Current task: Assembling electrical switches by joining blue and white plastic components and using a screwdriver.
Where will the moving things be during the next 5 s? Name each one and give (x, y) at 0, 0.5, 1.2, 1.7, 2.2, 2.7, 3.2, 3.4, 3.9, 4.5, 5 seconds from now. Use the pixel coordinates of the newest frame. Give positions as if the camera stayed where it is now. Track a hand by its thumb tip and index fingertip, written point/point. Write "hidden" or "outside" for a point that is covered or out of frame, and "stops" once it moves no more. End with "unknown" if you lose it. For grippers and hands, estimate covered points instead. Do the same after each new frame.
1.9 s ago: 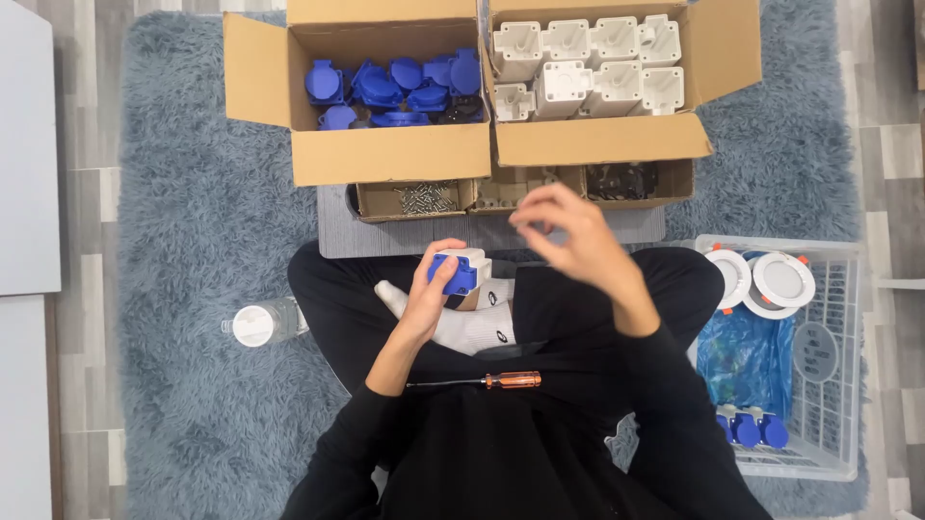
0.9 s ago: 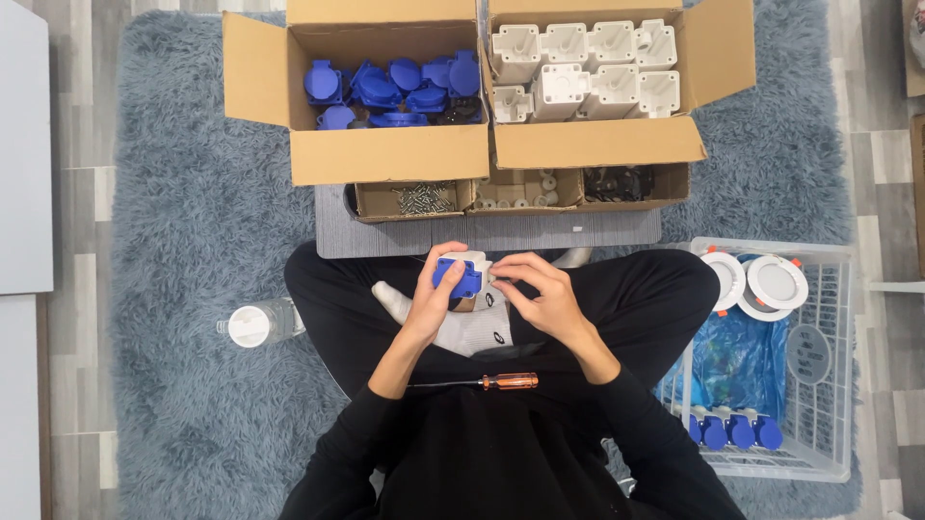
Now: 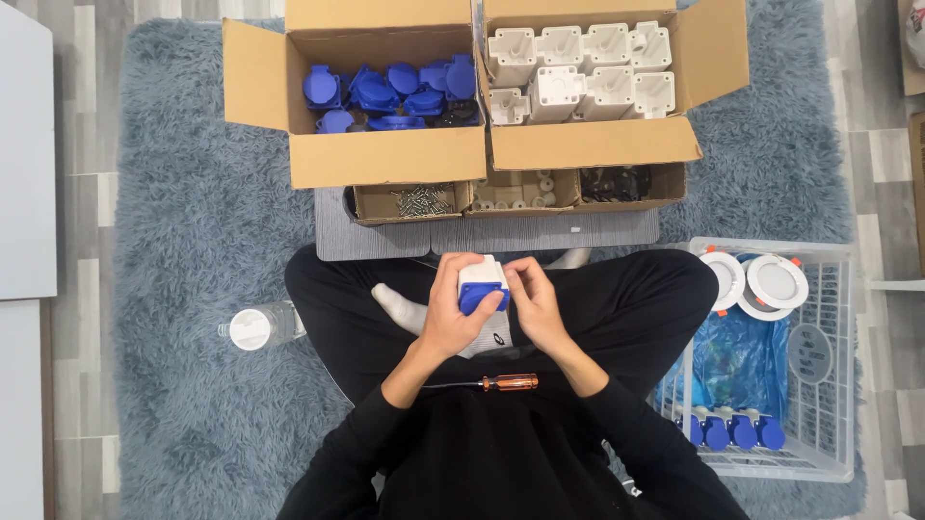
blue and white switch assembly: (483, 285) (471, 276) (476, 255) (478, 251) (478, 244) stops
orange-handled screwdriver: (491, 383) (491, 383) (494, 384) (510, 363) (538, 238) (453, 195) (461, 196) (484, 195) (554, 200) (561, 207) (569, 205)
left hand: (503, 295)/(482, 260) (477, 270)/(473, 248) (495, 276)/(475, 232) (496, 271)/(474, 229) (497, 266)/(473, 222) (501, 266)/(475, 221) (501, 263)/(472, 219) (496, 260)/(463, 223) (445, 218)/(430, 190) (434, 213)/(436, 202) (427, 214)/(428, 206)
right hand: (511, 271)/(501, 271) (509, 270)/(496, 279) (514, 390)/(508, 377) (526, 368)/(517, 353) (570, 248)/(605, 228) (458, 203)/(473, 193) (473, 203)/(488, 194) (504, 200)/(522, 188) (595, 196)/(614, 187) (608, 198)/(621, 188) (619, 197)/(631, 186)

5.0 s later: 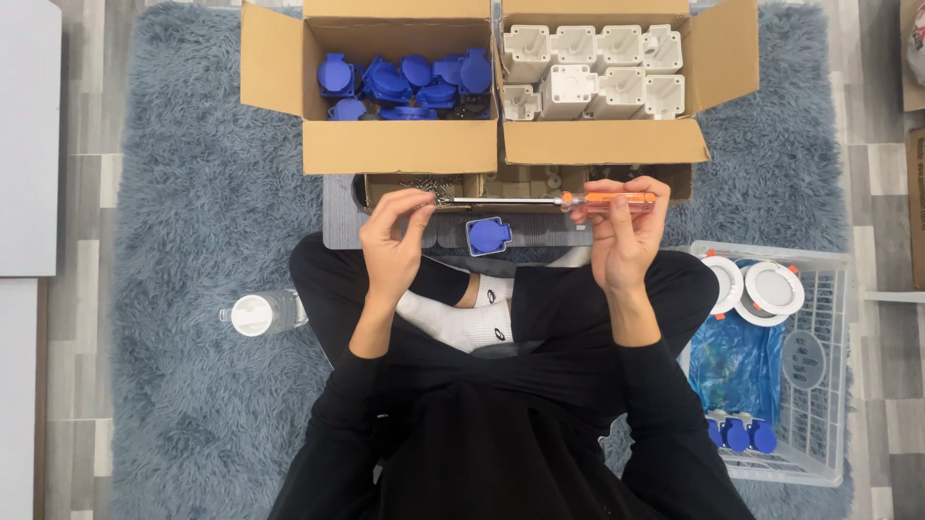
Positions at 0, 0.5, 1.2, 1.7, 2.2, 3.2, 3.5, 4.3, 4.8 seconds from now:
orange-handled screwdriver: (575, 201) (572, 206) (591, 195) (599, 174) (566, 172) (534, 170) (527, 182) stops
small metal screw: (438, 201) (439, 208) (450, 237) (508, 217) (502, 213) (497, 223) (495, 228) (495, 230) hidden
left hand: (433, 204)/(435, 196) (431, 209)/(431, 201) (470, 246)/(460, 224) (505, 253)/(488, 218) (502, 256)/(486, 219) stops
right hand: (623, 196)/(634, 186) (618, 200)/(629, 189) (629, 188)/(672, 144) (620, 167)/(679, 107) (579, 169)/(614, 117) (505, 173)/(531, 117) (539, 186)/(520, 122) (532, 198)/(503, 145) (492, 185)/(504, 130)

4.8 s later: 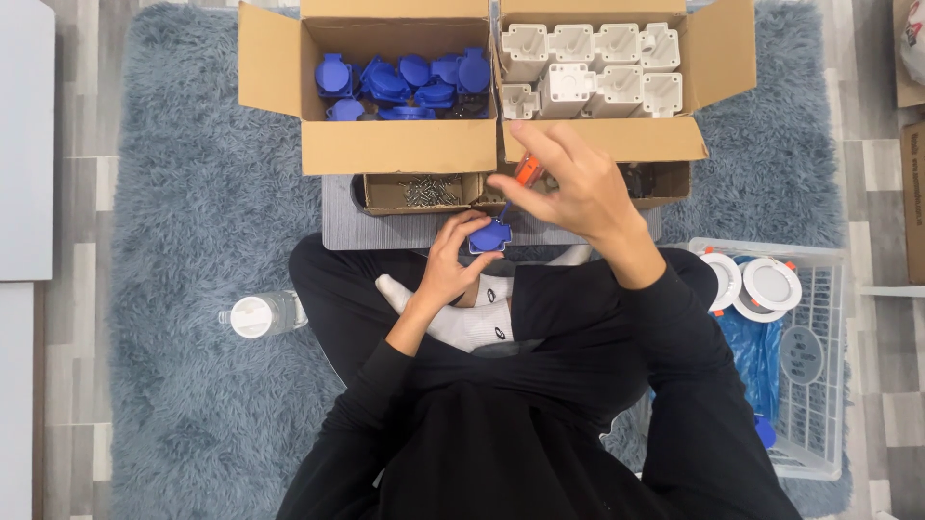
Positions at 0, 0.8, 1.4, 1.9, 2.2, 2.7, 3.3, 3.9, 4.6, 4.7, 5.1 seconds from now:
orange-handled screwdriver: (523, 176) (520, 184) (518, 183) (521, 193) (527, 186) (520, 191) (515, 201) (527, 202) (497, 192) (474, 197) (453, 201)
right hand: (495, 177)/(507, 121) (492, 182)/(496, 140) (500, 187)/(495, 144) (530, 197)/(496, 153) (501, 182)/(506, 137) (539, 207)/(508, 138) (508, 213)/(495, 153) (493, 196)/(526, 154) (505, 201)/(528, 177) (481, 204)/(499, 189) (456, 211)/(470, 194)

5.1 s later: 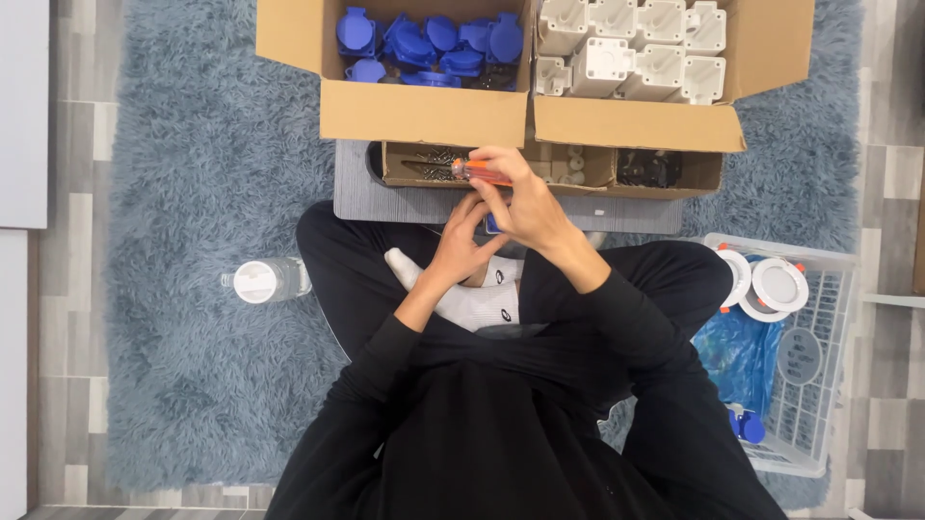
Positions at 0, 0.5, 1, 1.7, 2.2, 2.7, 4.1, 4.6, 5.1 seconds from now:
orange-handled screwdriver: (468, 170) (482, 167) (521, 166) (578, 198) (589, 206) (590, 221) (660, 226) (613, 210) (587, 215)
small metal screw: hidden hidden (427, 151) (446, 182) (456, 195) (459, 206) (526, 250) (540, 224) (526, 232)
left hand: (514, 237)/(506, 206) (508, 232)/(502, 199) (436, 201)/(421, 176) (450, 191)/(450, 171) (450, 198)/(452, 187) (447, 207)/(452, 200) (519, 279)/(520, 245) (519, 232)/(511, 203) (517, 230)/(508, 203)
right hand: (470, 181)/(487, 164) (484, 176)/(499, 161) (540, 172)/(565, 157) (614, 203)/(644, 193) (627, 209)/(659, 197) (618, 225)/(652, 211) (697, 222)/(773, 189) (624, 213)/(689, 174) (588, 220)/(632, 180)

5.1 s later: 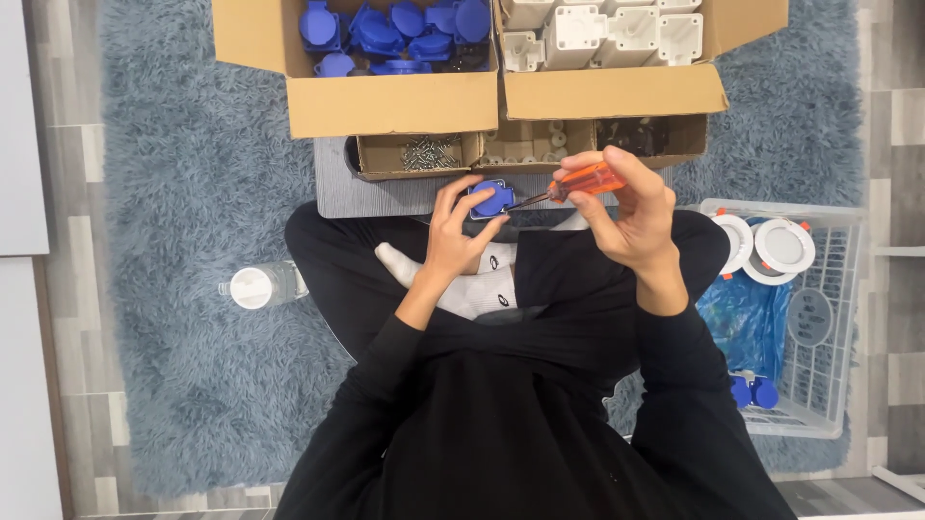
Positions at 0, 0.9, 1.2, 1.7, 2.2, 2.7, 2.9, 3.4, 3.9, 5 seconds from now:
blue and white switch assembly: (491, 199) (492, 215) (494, 219) (493, 211) (495, 200) (502, 195) (506, 191) (506, 197) (498, 205) (499, 208)
orange-handled screwdriver: (565, 188) (541, 206) (528, 228) (527, 216) (522, 223) (541, 182) (537, 176) (539, 192) (525, 224) (536, 225)
small metal screw: (506, 211) (497, 250) (493, 274) hidden hidden hidden hidden hidden hidden hidden
left hand: (505, 215)/(493, 189) (509, 233)/(496, 204) (509, 234)/(499, 207) (507, 229)/(498, 199) (507, 219)/(499, 190) (517, 215)/(510, 184) (518, 212)/(515, 182) (519, 217)/(513, 185) (506, 225)/(501, 194) (511, 226)/(509, 199)
right hand: (567, 193)/(604, 147) (523, 186)/(548, 158) (528, 218)/(511, 182) (520, 212)/(522, 168) (547, 224)/(512, 165) (532, 166)/(544, 127) (540, 165)/(530, 118) (529, 179)/(559, 170) (552, 217)/(503, 158) (512, 213)/(532, 170)

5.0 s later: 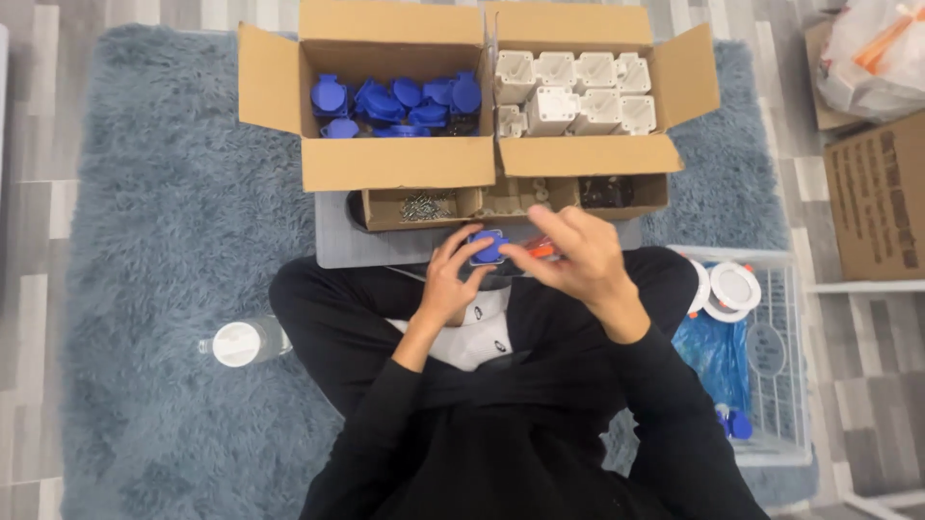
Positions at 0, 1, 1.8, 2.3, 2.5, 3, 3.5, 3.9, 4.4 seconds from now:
orange-handled screwdriver: (532, 250) (550, 242) (544, 242) (544, 242) (548, 239) (516, 199) (485, 191) (537, 204) (576, 238)
small metal screw: hidden hidden hidden hidden hidden hidden hidden (446, 194) (454, 232)
left hand: (496, 266)/(495, 241) (493, 268)/(490, 244) (495, 266)/(495, 240) (495, 266)/(495, 241) (496, 261)/(495, 236) (500, 256)/(498, 231) (503, 258)/(501, 233) (506, 262)/(503, 233) (456, 245)/(447, 227)
right hand: (508, 244)/(528, 203) (522, 246)/(531, 210) (529, 245)/(526, 214) (532, 247)/(547, 203) (533, 238)/(564, 197) (526, 202)/(563, 185) (489, 196)/(513, 178) (550, 208)/(581, 195) (604, 240)/(628, 231)

